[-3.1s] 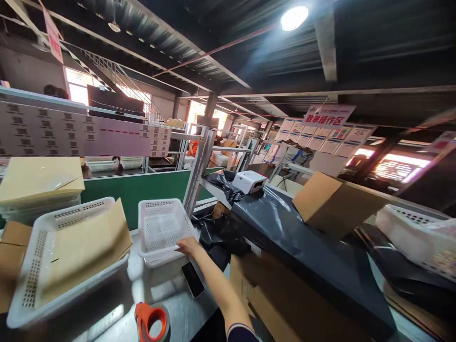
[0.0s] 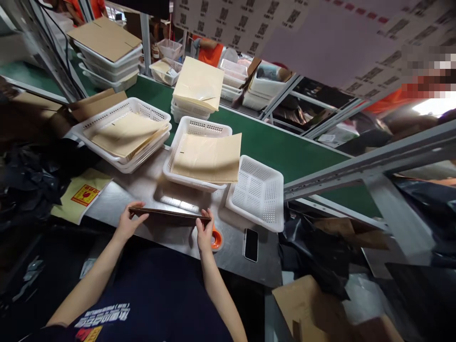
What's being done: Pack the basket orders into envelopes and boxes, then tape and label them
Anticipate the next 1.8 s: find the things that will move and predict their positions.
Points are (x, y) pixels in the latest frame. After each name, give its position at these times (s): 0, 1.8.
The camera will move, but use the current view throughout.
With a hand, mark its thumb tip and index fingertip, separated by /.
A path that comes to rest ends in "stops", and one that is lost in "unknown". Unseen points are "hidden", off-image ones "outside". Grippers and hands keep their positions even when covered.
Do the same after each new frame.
flattened brown cardboard box: (170, 214) (168, 136)
left hand: (149, 214)/(143, 207) (177, 110)/(172, 105)
right hand: (200, 218)/(207, 209) (218, 160)/(230, 154)

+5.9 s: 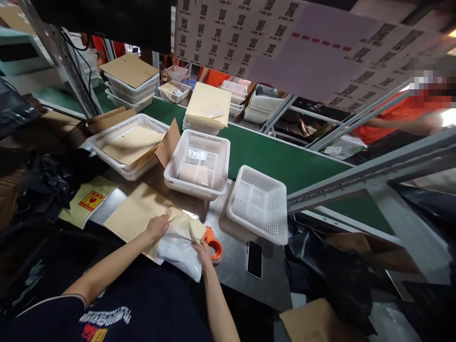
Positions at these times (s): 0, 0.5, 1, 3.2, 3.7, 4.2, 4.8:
tan padded envelope: (148, 219) (150, 227) (163, 221) (149, 211) (147, 205) (148, 203) (150, 202)
white adhesive liner strip: hidden hidden hidden hidden (146, 239) (155, 235) (180, 221)
left hand: (165, 221)/(165, 220) (173, 233)/(174, 233) (162, 255)/(169, 229) (130, 239)/(138, 221) (134, 236)/(130, 238) (136, 239)/(134, 243) (140, 241)/(136, 246)

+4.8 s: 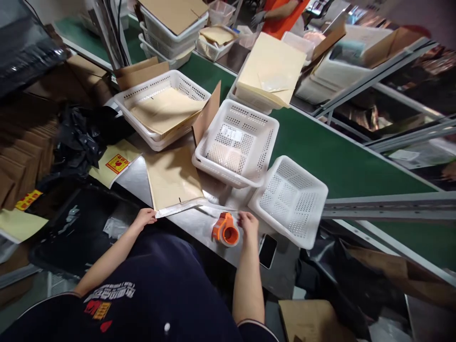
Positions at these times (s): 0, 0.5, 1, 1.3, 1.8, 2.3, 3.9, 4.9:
white adhesive liner strip: (203, 203) (168, 222) (117, 234) hidden hidden hidden hidden hidden
left hand: (161, 212)/(157, 215) (174, 227)/(178, 218) (128, 220)/(121, 213) (168, 206)/(168, 191) (171, 203)/(167, 188) (168, 198)/(168, 190) (169, 199)/(171, 192) (169, 206)/(165, 193)
right hand: (238, 207)/(239, 215) (171, 223)/(170, 227) (192, 204)/(191, 193) (185, 204)/(180, 187) (184, 196)/(179, 187) (176, 207)/(176, 206) (168, 218)/(169, 221) (178, 195)/(177, 196)

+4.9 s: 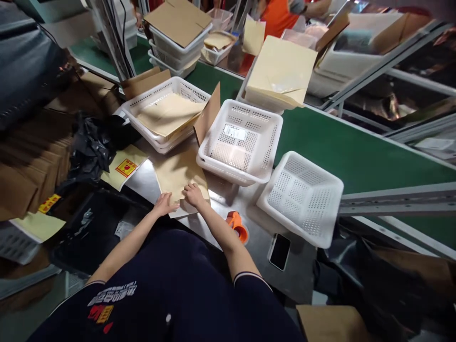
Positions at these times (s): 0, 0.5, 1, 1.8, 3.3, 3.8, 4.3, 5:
tan padded envelope: (182, 179) (181, 180) (181, 182) (179, 180) hidden hidden (179, 168) (176, 182)
white shipping label: (235, 132) (235, 132) (235, 132) (235, 132) (234, 132) (231, 132) (241, 131) (233, 224)
left hand: (176, 206)/(171, 194) (166, 203)/(174, 194) (163, 214)/(172, 207) (162, 204)/(159, 207) unknown
right hand: (184, 195)/(184, 197) (191, 204)/(182, 200) (194, 217)/(190, 204) (199, 201)/(203, 202) (236, 131)/(234, 126) (233, 129)/(235, 126) (245, 112)/(245, 120) (229, 215)/(228, 212)

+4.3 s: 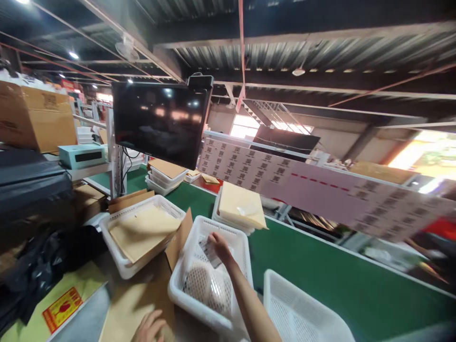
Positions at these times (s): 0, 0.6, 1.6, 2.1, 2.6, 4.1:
tan padded envelope: (139, 306) (127, 340) (127, 340) (127, 340) (127, 340) outside
white shipping label: (210, 252) outside outside outside outside outside
left hand: (170, 333)/(174, 321) outside outside outside outside unknown
right hand: (209, 236)/(211, 243) outside outside outside (141, 337)/(150, 315) outside

